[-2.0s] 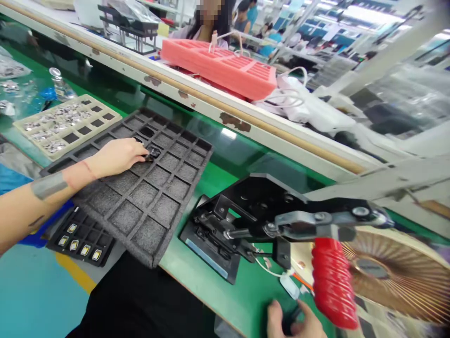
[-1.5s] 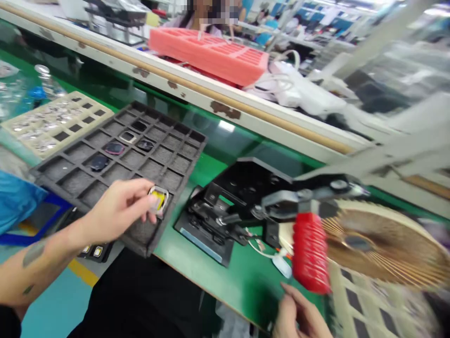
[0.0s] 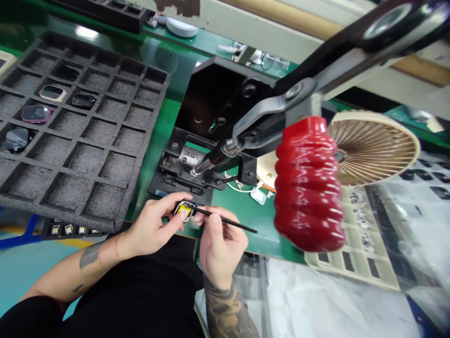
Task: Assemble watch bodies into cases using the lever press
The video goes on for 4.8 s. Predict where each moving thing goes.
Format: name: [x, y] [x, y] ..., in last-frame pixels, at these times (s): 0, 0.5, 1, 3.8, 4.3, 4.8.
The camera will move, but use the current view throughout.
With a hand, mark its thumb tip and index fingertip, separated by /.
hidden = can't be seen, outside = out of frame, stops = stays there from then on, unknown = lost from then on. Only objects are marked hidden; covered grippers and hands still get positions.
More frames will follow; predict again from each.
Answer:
silver-rimmed watch body: [185, 211] [184, 204] [193, 212] hidden [208, 232] [211, 216]
black tweezers: [225, 221] [231, 225] [261, 247] [264, 231] stops
black watch cover: hidden hidden hidden outside outside [214, 242]
left hand: [187, 214]/[192, 197] [186, 214]/[190, 193] [176, 202]/[196, 192] unknown
right hand: [210, 217]/[208, 212] [219, 222]/[216, 217] [230, 228]/[230, 222] [429, 204]/outside outside [207, 244]/[210, 236]

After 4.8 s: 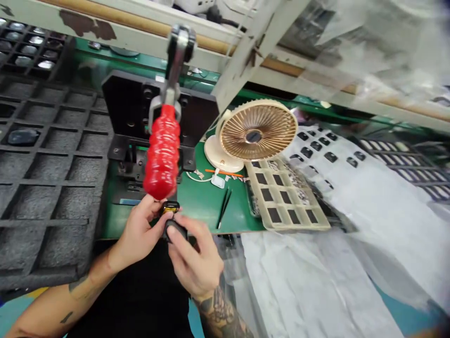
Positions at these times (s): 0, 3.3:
black foam grid tray: [46, 174] [12, 207]
left hand: [172, 213]/[170, 206] outside
right hand: [174, 236]/[166, 224] [108, 228]/[124, 190]

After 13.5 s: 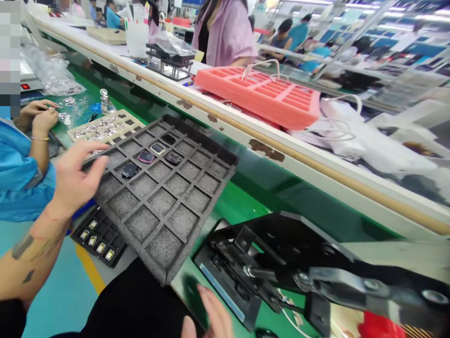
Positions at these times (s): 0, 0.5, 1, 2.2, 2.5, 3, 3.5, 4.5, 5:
black foam grid tray: [160, 188] [169, 192] stops
dark watch body: [129, 170] [131, 170] hidden [223, 298] [223, 295] [222, 299] [222, 295] [239, 325] [229, 325]
left hand: [103, 159]/[102, 151] [129, 175]/[137, 168] unknown

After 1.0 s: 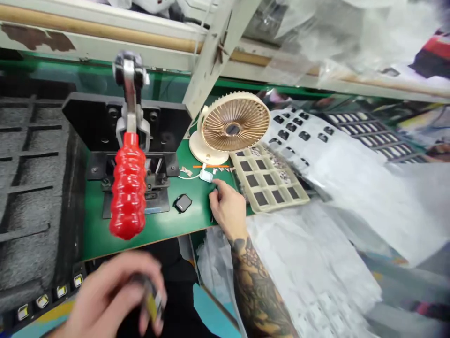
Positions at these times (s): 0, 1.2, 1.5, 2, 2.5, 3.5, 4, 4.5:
black tweezers: [213, 202] [157, 229] [159, 225] [160, 219] [159, 237] [221, 147] [229, 200] [224, 194]
dark watch body: hidden [138, 212] [138, 211] [141, 214] [137, 212] [160, 213] [156, 220] [160, 221]
right hand: [216, 191]/[212, 183] [170, 225]/[162, 216] [165, 223]/[164, 216] [162, 216]/[165, 216] [168, 233]/[166, 229] [207, 142]/[201, 136] [236, 200]/[227, 189] [290, 151]/[295, 153]

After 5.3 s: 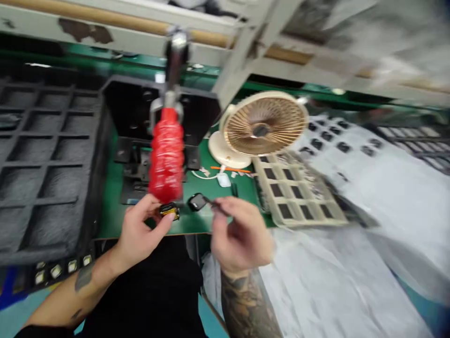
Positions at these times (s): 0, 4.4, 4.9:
white sheet with black parts: [369, 178] [417, 181] [425, 181]
right hand: [217, 212]/[220, 206] [305, 179]/[318, 175] [309, 173]/[322, 171]

